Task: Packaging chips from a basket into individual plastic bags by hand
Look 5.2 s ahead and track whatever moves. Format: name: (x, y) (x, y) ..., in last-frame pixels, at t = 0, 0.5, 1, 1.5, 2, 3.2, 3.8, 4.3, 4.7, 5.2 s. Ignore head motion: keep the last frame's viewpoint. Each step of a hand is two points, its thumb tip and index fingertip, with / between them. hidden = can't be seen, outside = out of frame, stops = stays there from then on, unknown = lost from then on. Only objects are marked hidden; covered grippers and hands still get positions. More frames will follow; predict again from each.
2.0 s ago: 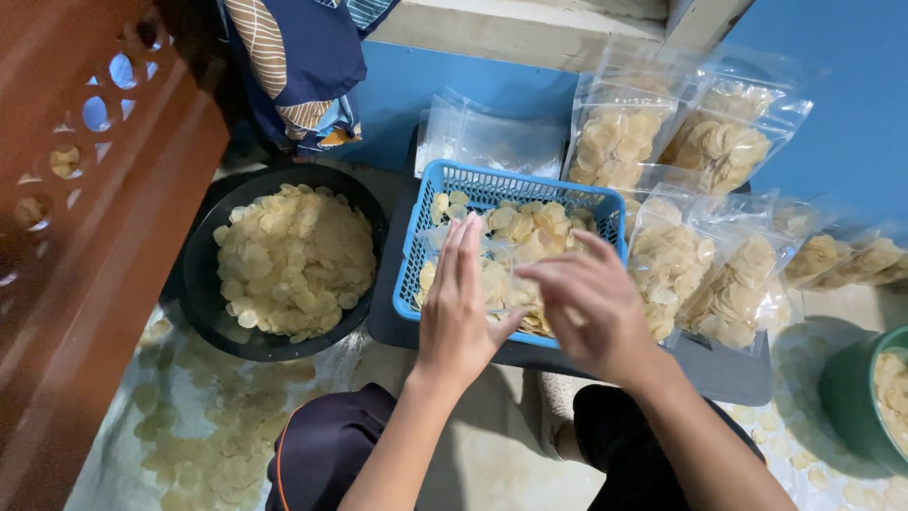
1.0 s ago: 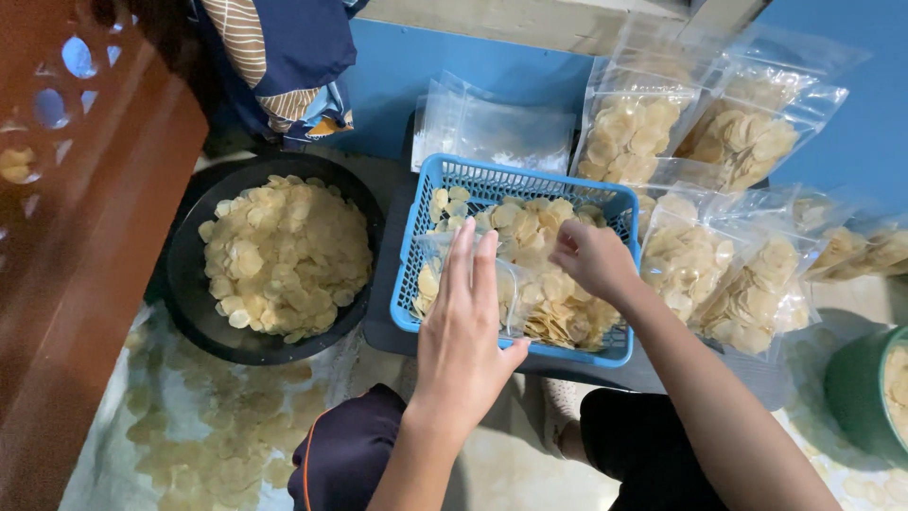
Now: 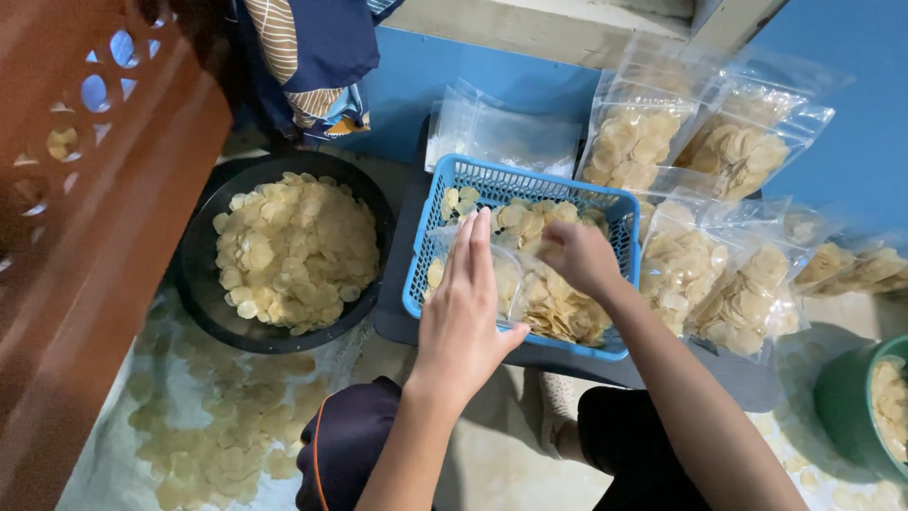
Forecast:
right hand: (544, 258)/(552, 245) (553, 227)/(544, 208) (555, 286)/(557, 259) (534, 258)/(533, 248) (539, 267)/(538, 249) (573, 253)/(567, 236) (584, 279)/(585, 262) (557, 274)/(552, 261) (564, 232)/(571, 204) (548, 244)/(526, 234)

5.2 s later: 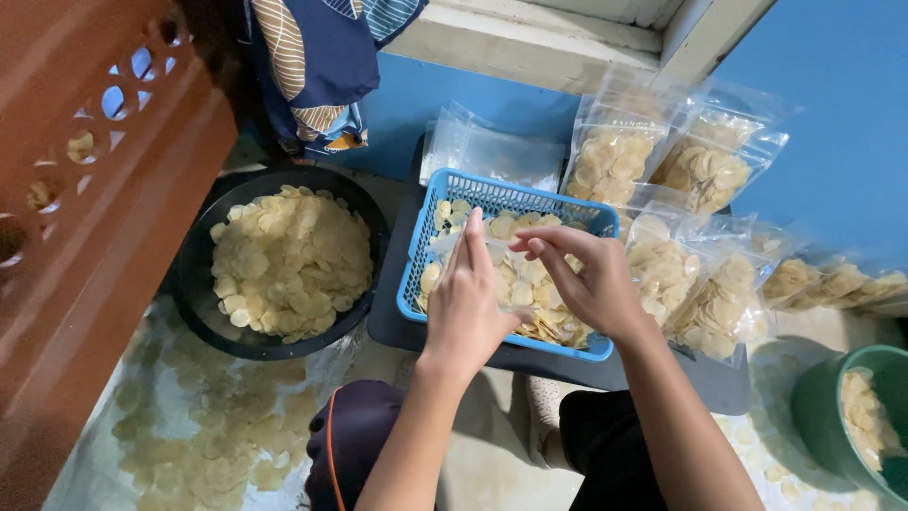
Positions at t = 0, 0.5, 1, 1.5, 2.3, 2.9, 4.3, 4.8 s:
right hand: (536, 240)/(516, 232) (561, 267)/(563, 263) (563, 283)/(569, 272) (525, 300)/(535, 289) (546, 207)/(550, 198) (579, 205)/(574, 198) (562, 318)/(563, 309) (559, 320)/(559, 306)

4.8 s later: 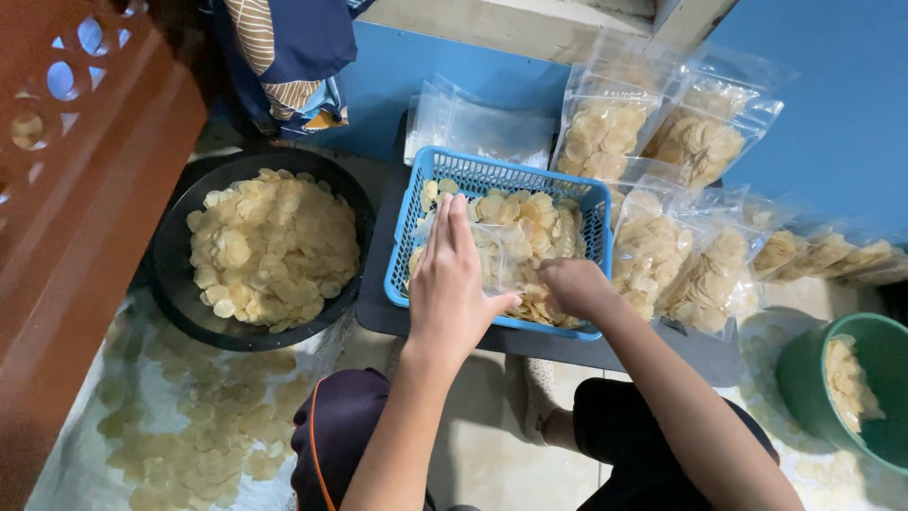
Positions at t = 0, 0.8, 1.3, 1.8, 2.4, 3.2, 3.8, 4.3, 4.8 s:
right hand: (551, 300)/(551, 287) (542, 275)/(548, 274) (511, 250)/(518, 223) (569, 234)/(568, 228) (558, 291)/(547, 281) (560, 270)/(554, 271) (542, 281)/(547, 256) (551, 278)/(542, 255) (543, 274)/(547, 263)

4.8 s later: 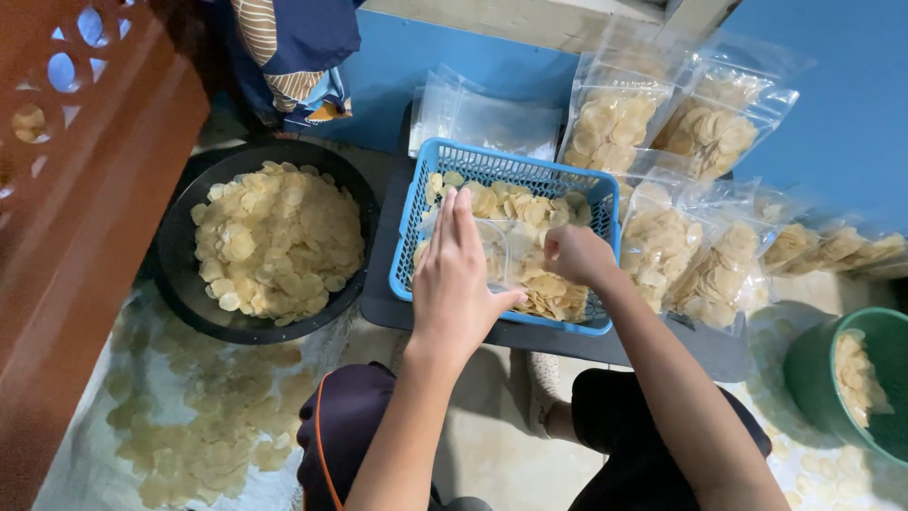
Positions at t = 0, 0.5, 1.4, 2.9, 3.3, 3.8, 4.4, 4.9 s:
right hand: (545, 268)/(549, 257) (527, 227)/(534, 200) (579, 261)/(579, 247) (545, 214)/(544, 205) (532, 293)/(531, 264) (524, 256)/(517, 233) (528, 246)/(533, 237) (500, 246)/(506, 219)

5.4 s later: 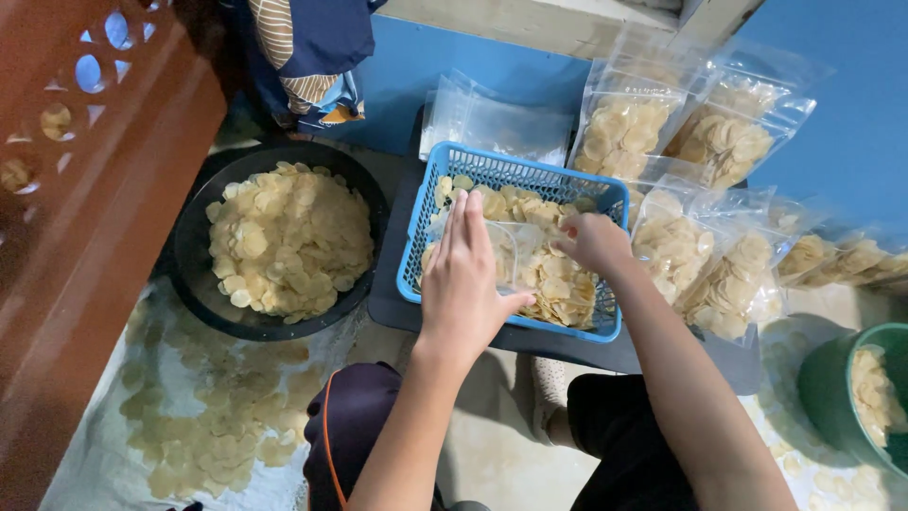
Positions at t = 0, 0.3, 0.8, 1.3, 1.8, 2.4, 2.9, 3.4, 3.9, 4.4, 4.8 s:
right hand: (561, 247)/(566, 234) (563, 251)/(567, 245) (565, 273)/(564, 254) (566, 204)/(562, 201) (566, 232)/(563, 223) (579, 260)/(584, 261) (567, 278)/(548, 250) (568, 258)/(575, 244) (537, 251)/(532, 228) (578, 252)/(571, 238) (581, 261)/(579, 257)

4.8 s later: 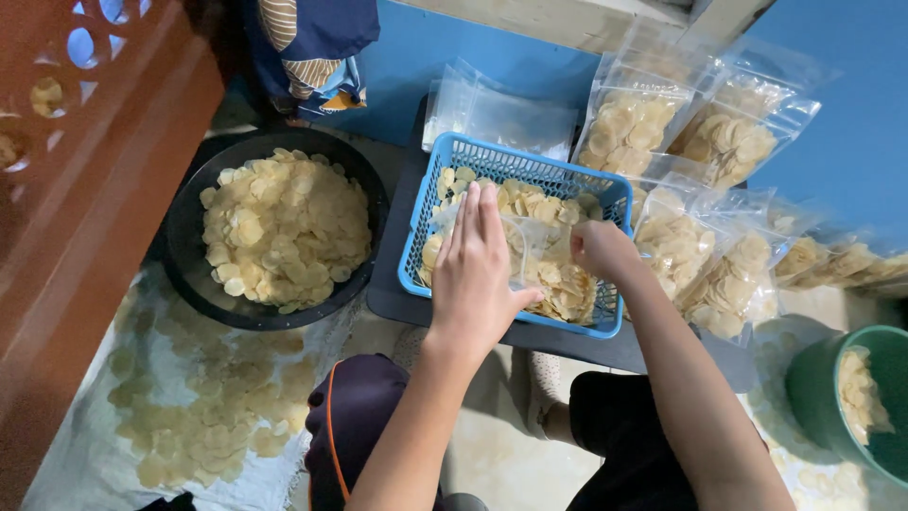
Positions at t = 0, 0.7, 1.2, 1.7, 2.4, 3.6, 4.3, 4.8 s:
right hand: (578, 256)/(576, 253) (552, 258)/(556, 248) (557, 202)/(559, 189) (560, 277)/(556, 258) (576, 279)/(568, 259) (545, 235)/(551, 211) (542, 270)/(549, 249) (562, 258)/(559, 250)

